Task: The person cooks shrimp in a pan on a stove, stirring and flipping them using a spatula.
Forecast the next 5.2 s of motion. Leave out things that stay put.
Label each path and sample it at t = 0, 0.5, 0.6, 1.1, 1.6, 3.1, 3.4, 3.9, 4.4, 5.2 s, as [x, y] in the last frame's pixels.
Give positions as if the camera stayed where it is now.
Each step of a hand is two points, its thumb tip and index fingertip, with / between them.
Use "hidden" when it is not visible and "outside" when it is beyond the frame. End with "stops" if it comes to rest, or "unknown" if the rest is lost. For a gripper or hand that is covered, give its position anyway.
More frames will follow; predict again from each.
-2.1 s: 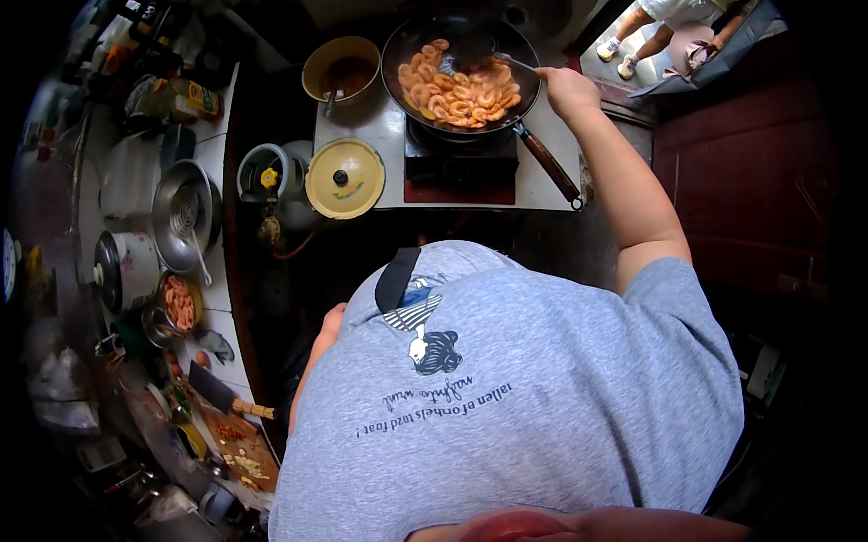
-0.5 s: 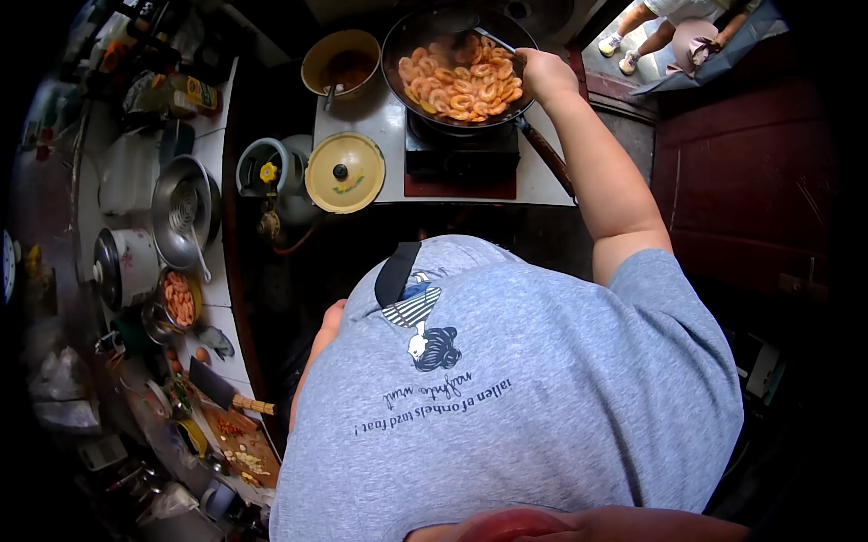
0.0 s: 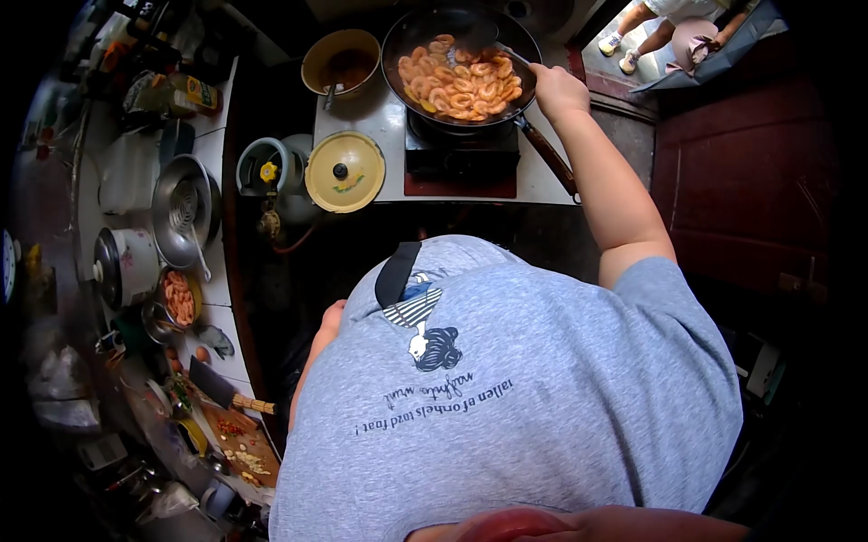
metal spatula: [498, 46] [483, 57] [482, 56] [468, 42] [487, 60] [480, 61] [492, 67] [493, 67] [489, 69] [491, 79]
right hand: [546, 78]/[533, 70] [535, 92]/[522, 82] [534, 91]/[521, 81] [523, 75]/[508, 64] [538, 92]/[528, 87] [492, 93]/[495, 102] [499, 99]/[498, 106] [504, 100]/[503, 105] [505, 103]/[508, 110] [506, 113]/[507, 116]

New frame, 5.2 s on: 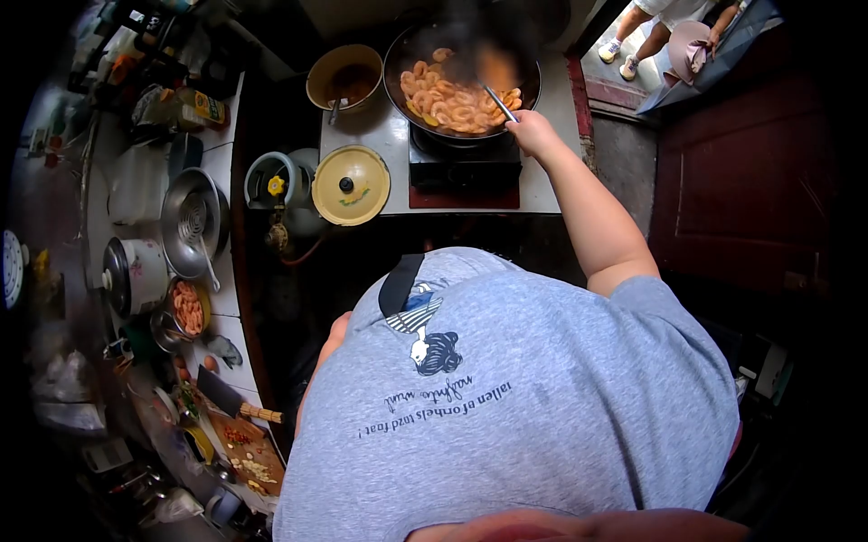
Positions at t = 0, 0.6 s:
right hand: [506, 125]/[506, 128] [532, 134]/[523, 119]

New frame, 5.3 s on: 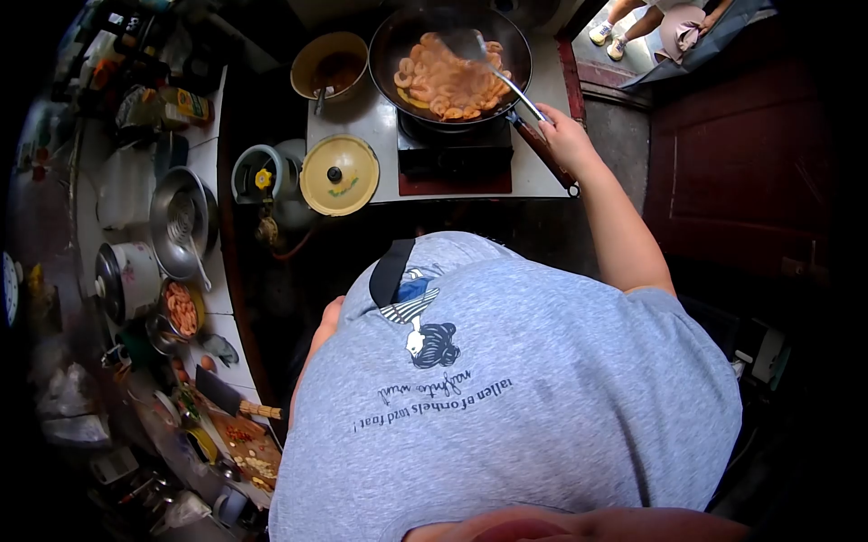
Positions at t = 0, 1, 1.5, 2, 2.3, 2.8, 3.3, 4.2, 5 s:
metal spatula: [496, 72] [513, 66] [517, 60] [511, 61] [508, 62] [506, 70] [507, 68] [526, 42] [470, 34]
right hand: [539, 121]/[535, 108] [553, 124]/[550, 106] [554, 120]/[551, 100] [550, 122]/[547, 105] [549, 123]/[546, 106] [546, 124]/[542, 108] [548, 122]/[545, 104] [575, 58]/[579, 57] [517, 42]/[504, 36]

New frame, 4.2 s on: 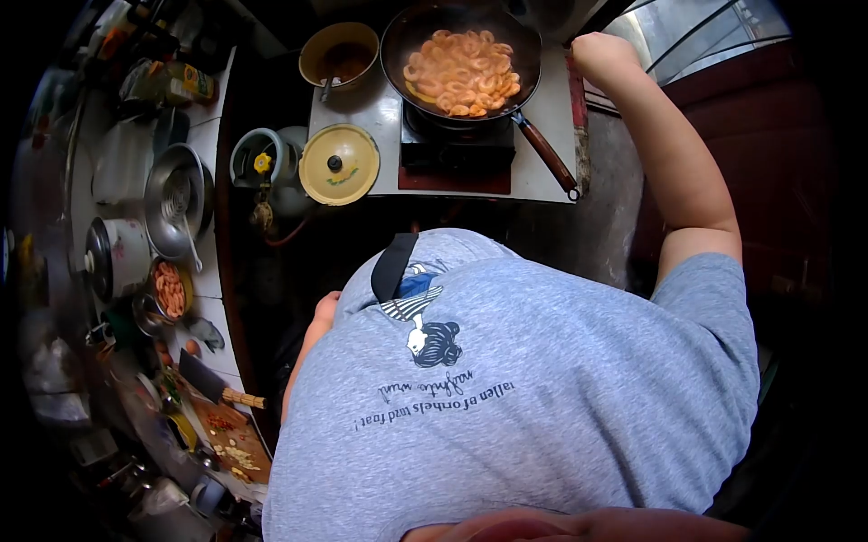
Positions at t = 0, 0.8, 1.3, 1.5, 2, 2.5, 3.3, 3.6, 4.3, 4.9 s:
metal spatula: [540, 45] [485, 33] [531, 64] [502, 51] [473, 50] [491, 53] [472, 71] [479, 61] [472, 66] [540, 62]
right hand: [586, 64]/[589, 64] [531, 45]/[518, 38] [583, 64]/[569, 60] [552, 64]/[537, 55] [537, 70]/[523, 60] [546, 77]/[534, 66] [537, 74]/[526, 68] [550, 69]/[535, 66] [523, 84]/[514, 80] [592, 77]/[584, 68]

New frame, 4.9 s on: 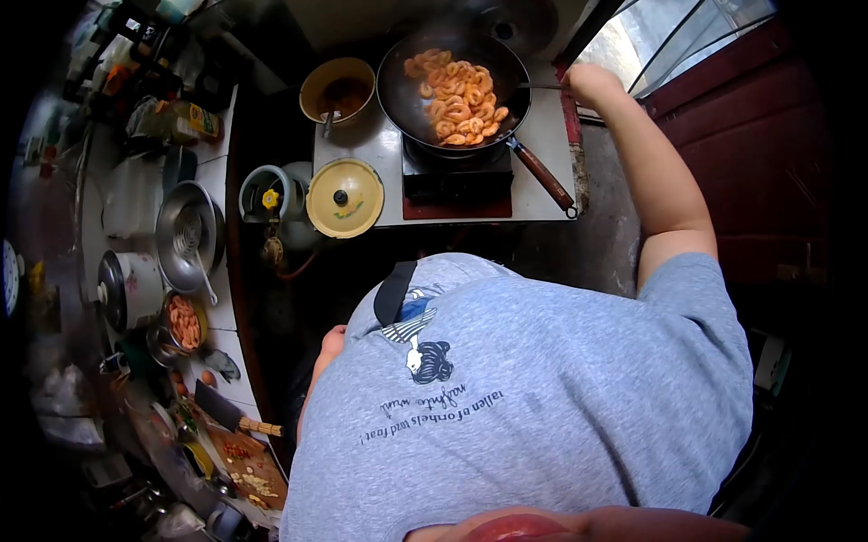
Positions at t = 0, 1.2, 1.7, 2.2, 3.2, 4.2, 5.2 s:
metal spatula: [529, 87] [488, 103] [468, 88] [473, 96] [478, 93] [482, 111] [453, 89]
pile of frying shrimp: [458, 98] [430, 98] [426, 102] [429, 98] [428, 98] [436, 88] [451, 98]
right hand: [579, 96]/[571, 88] [532, 112]/[529, 106] [531, 93]/[521, 87] [541, 98]/[535, 92] [540, 102]/[536, 98] [539, 123]/[533, 116] [508, 106]/[497, 95]

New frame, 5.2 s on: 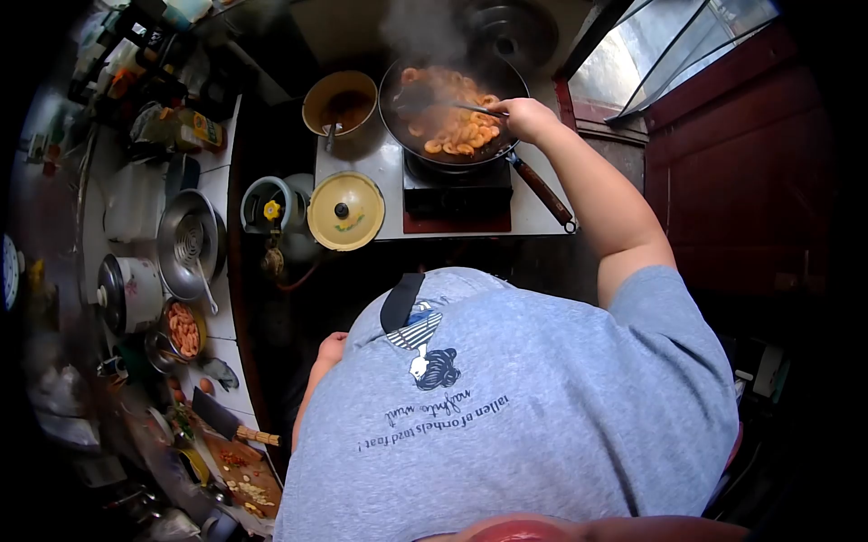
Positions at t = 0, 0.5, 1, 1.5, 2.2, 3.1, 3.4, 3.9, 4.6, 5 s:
metal spatula: [454, 104] [453, 87] [493, 99] [487, 121] [497, 108] [474, 96] [482, 117] [472, 81] [458, 91] [493, 105]
pile of frying shrimp: [452, 114] [455, 117] [455, 120] [449, 115] [452, 115] [462, 116] [470, 111] [477, 117] [468, 111] [470, 105]
left hand: [351, 334]/[347, 336] [353, 340]/[349, 341] [351, 342]/[348, 343] [349, 336]/[347, 337] [347, 343]/[344, 344] [350, 342]/[347, 344] [351, 341]/[348, 343] [366, 336]/[365, 336] stops
right hand: [508, 122]/[497, 111] [501, 117]/[491, 100] [519, 119]/[514, 114] [532, 140]/[518, 131] [543, 122]/[531, 118] [529, 117]/[516, 98] [540, 113]/[530, 109] [520, 96]/[507, 86] [504, 81]/[490, 78] [554, 81]/[533, 78]

